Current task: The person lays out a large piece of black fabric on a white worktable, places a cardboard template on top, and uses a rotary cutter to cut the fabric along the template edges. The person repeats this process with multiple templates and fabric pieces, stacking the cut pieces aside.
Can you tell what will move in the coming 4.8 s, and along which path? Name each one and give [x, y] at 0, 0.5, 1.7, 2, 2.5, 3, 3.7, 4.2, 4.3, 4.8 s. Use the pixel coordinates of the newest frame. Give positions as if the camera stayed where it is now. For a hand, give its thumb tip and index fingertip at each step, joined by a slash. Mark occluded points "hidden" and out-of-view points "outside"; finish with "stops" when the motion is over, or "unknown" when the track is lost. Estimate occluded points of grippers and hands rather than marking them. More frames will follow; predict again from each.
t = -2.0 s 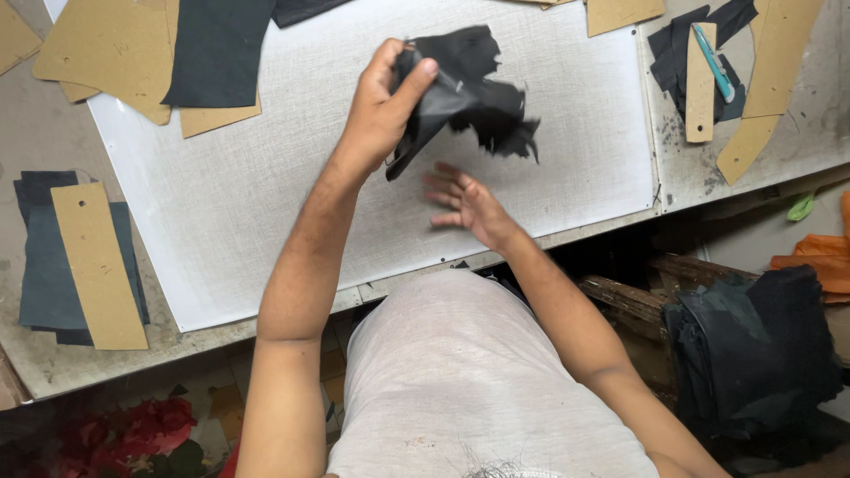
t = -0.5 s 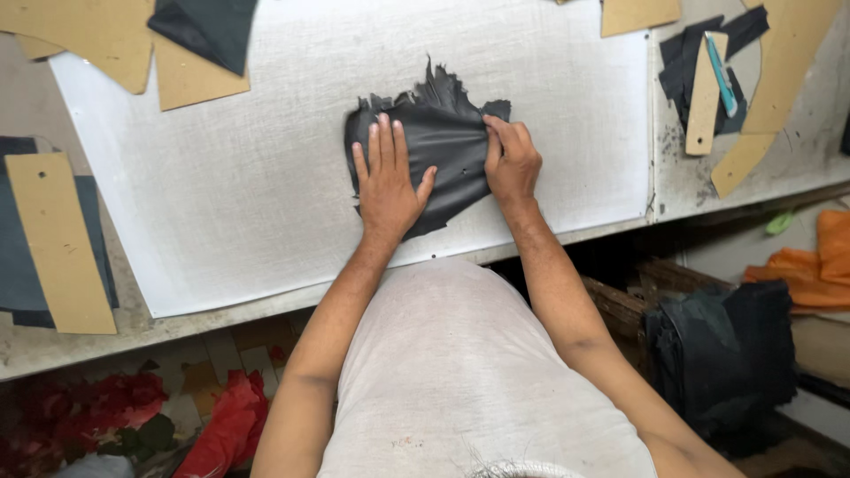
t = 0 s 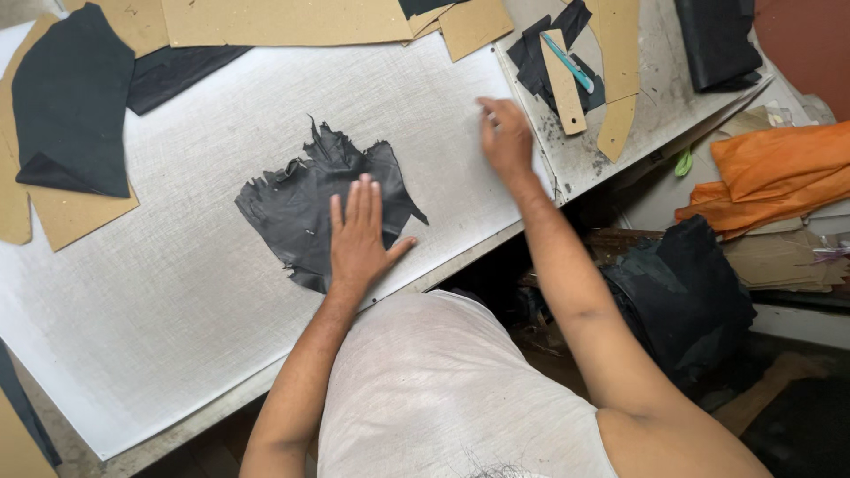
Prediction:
small cardboard strip template: [563, 84] [563, 84] [540, 65] [464, 85] [284, 207] [287, 206] [278, 215] [281, 210] [281, 209] [308, 188]
teal cutter knife: [568, 62] [548, 38] [569, 102] [545, 119] [345, 176] [354, 180] [265, 212] [307, 170] [343, 147] [353, 157]
left hand: [413, 241]/[368, 185] [311, 246]/[243, 215] [286, 277]/[278, 287] [278, 283]/[268, 279] [295, 260]/[266, 238] [299, 256]/[275, 237] [303, 259]/[272, 238] [303, 261]/[268, 241] [302, 261]/[266, 240] [262, 210]/[276, 192]
right hand: [482, 118]/[478, 103] [575, 64]/[563, 48] [545, 110]/[564, 101] [508, 119]/[520, 105] [347, 178]/[340, 162] [352, 183]/[349, 173] [286, 206]/[265, 196] [326, 166]/[305, 172] [366, 139]/[346, 144] [295, 232]/[270, 234]

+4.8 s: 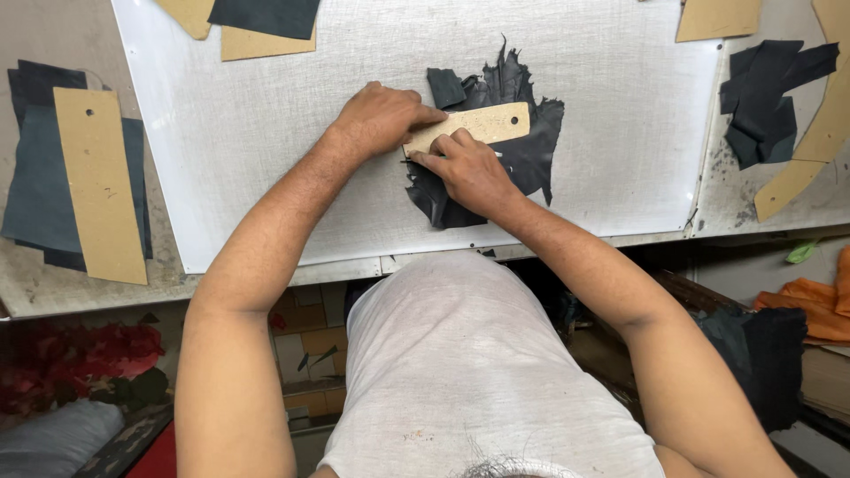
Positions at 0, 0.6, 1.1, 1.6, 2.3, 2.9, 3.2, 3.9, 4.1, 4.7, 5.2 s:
small ragged black leather piece: [494, 149] [494, 149] [494, 149] [470, 174] [461, 111] hidden hidden hidden hidden hidden hidden
small cardboard strip template: [467, 129] [452, 136] [450, 133] [441, 138] [417, 134] [676, 101] [751, 104] [755, 156] stops
teal cutter knife: [527, 117] [542, 131] [531, 176] [581, 194] [646, 217] [735, 120] [733, 100] [720, 178] stops
large irregular black leather piece: hidden hidden hidden hidden hidden hidden hidden hidden [674, 358] [612, 273] [475, 193]
left hand: [415, 130]/[434, 119] [460, 154]/[478, 128] [488, 170]/[503, 124] [451, 207]/[441, 193] [439, 160]/[419, 108] [549, 130]/[550, 85] [488, 158]/[495, 120] [473, 254]/[486, 233] [487, 257]/[497, 252] [510, 290]/[524, 248] [423, 193]/[407, 147]
right hand: [437, 166]/[414, 158] [537, 148]/[536, 121] [521, 199]/[518, 175] [549, 219]/[540, 202] [608, 211]/[613, 200] [641, 116]/[668, 85] [682, 109]/[703, 84] [642, 322]/[655, 318] [647, 357]/[655, 357] [624, 312]/[622, 294] [538, 187]/[555, 156]

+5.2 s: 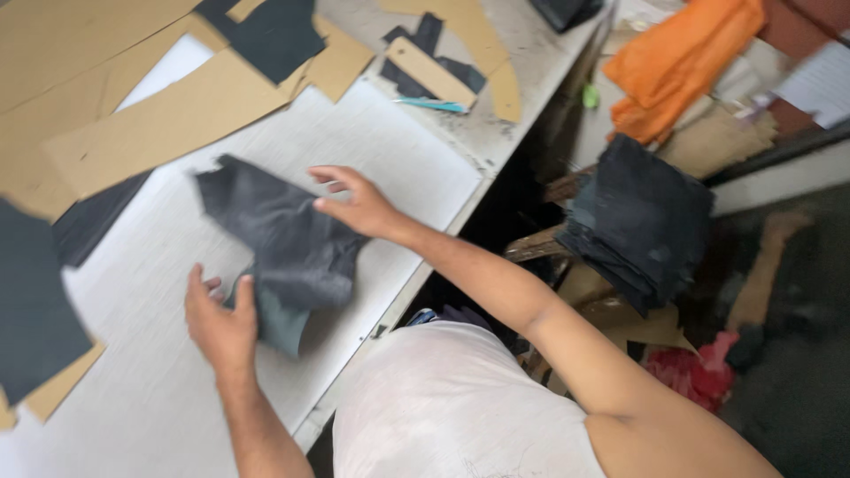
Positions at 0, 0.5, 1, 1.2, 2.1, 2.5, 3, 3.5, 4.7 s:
teal cutter knife: [432, 105] [432, 105] [432, 105] [432, 105] [432, 105] [432, 105] [432, 105] [432, 105] [412, 69]
large irregular black leather piece: [286, 246] [262, 231] [273, 222] [269, 229] [174, 269] [207, 265] [238, 285] [244, 273] [249, 290]
left hand: [253, 281]/[207, 265] [217, 292]/[201, 296] [288, 267]/[269, 284] [298, 255]/[289, 272] [104, 345]/[85, 339] [156, 365]/[141, 370] [202, 379]/[174, 375] [287, 269]/[214, 270] [231, 258]/[184, 240]
right hand: [317, 201]/[307, 171] [354, 286]/[346, 284] [341, 316]/[335, 317] [335, 323]/[330, 324] [336, 173]/[327, 133] [330, 178]/[333, 152] [376, 179]/[375, 147] [371, 155]/[363, 149] [424, 71]/[414, 60]

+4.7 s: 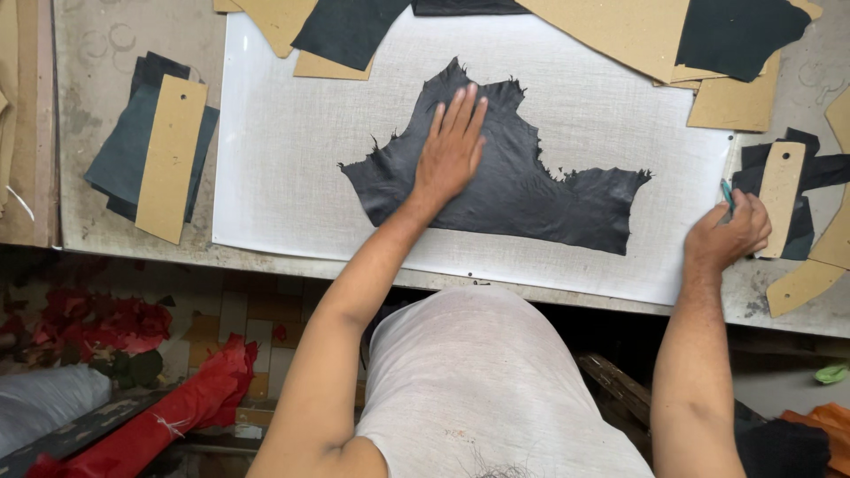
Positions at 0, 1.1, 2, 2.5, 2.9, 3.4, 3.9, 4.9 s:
teal cutter knife: [728, 199] [607, 209] [647, 227] [641, 230] [648, 233] [638, 229] [634, 233] [615, 238]
left hand: [480, 145]/[484, 103] [361, 215]/[373, 195] [393, 161]/[386, 130] [416, 188]/[410, 145] [405, 205]/[408, 167] [425, 206]/[437, 182] [561, 305]/[589, 249] [327, 57]/[297, 18]
right hand: [728, 210]/[733, 196] [620, 202]/[626, 189] [660, 219]/[665, 208] [650, 225]/[655, 214] [652, 228]/[663, 217] [641, 223]/[648, 212] [634, 228]/[643, 214] [616, 231]/[632, 220]

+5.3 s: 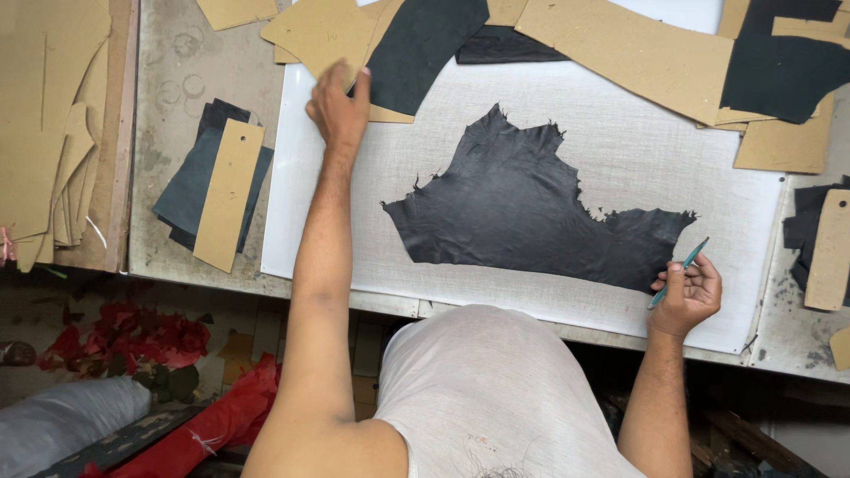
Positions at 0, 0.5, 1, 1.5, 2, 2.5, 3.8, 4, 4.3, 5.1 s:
teal cutter knife: [679, 272] [690, 280] [647, 258] [634, 283] [508, 254] [527, 214] [566, 242] [562, 245] [562, 246] [571, 236]
wide flared cardboard template: [323, 33] [303, 50] [408, 163] [567, 232] [497, 185] [505, 189] stops
left hand: [374, 82]/[337, 64] [295, 62]/[272, 36] [409, 140]/[404, 86] [502, 220]/[500, 189] [446, 195]/[447, 168] [485, 171]/[488, 153] [504, 175]/[502, 129] [506, 175]/[504, 128] [506, 175]/[503, 129] [511, 176]/[510, 135]
right hand: [677, 262]/[693, 253] [687, 271]/[704, 262] [629, 253]/[625, 239] [588, 268]/[598, 251] [509, 250]/[499, 235] [514, 218]/[525, 183] [549, 237]/[557, 220] [546, 240]/[554, 223] [549, 241]/[555, 224] [560, 236]/[566, 215]

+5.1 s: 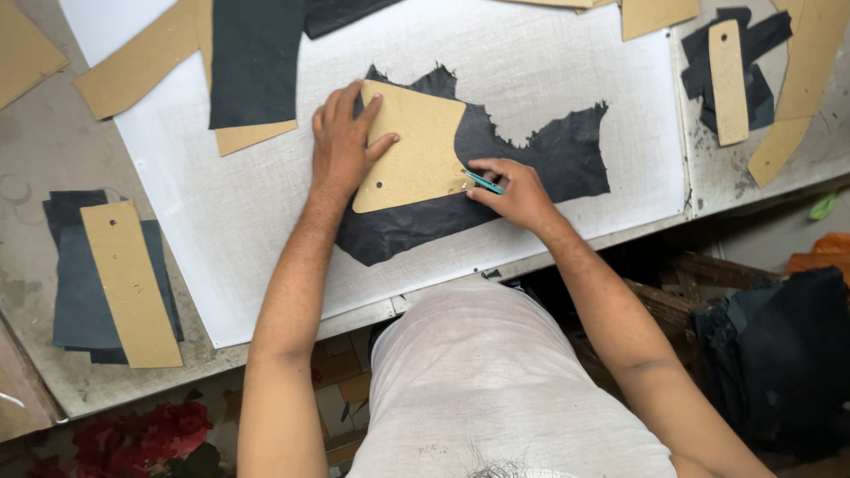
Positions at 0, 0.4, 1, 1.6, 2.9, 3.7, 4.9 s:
teal cutter knife: [483, 182] [382, 77] [517, 114] [389, 205] [502, 142] [487, 174] [466, 166]
wide flared cardboard template: [409, 149] [408, 145] [412, 146] [436, 138] [429, 146] [435, 149] [415, 157]
left hand: [400, 144]/[379, 100] [414, 167]/[374, 102] [415, 172]/[380, 102] [392, 184]/[425, 95] [383, 188]/[448, 108] [404, 151]/[464, 116] [420, 225]/[398, 200]
right hand: [473, 186]/[470, 162] [395, 86]/[380, 71] [516, 127]/[500, 109] [390, 216]/[380, 196] [504, 159]/[499, 133] [495, 181]/[489, 168] [472, 180]/[465, 155]

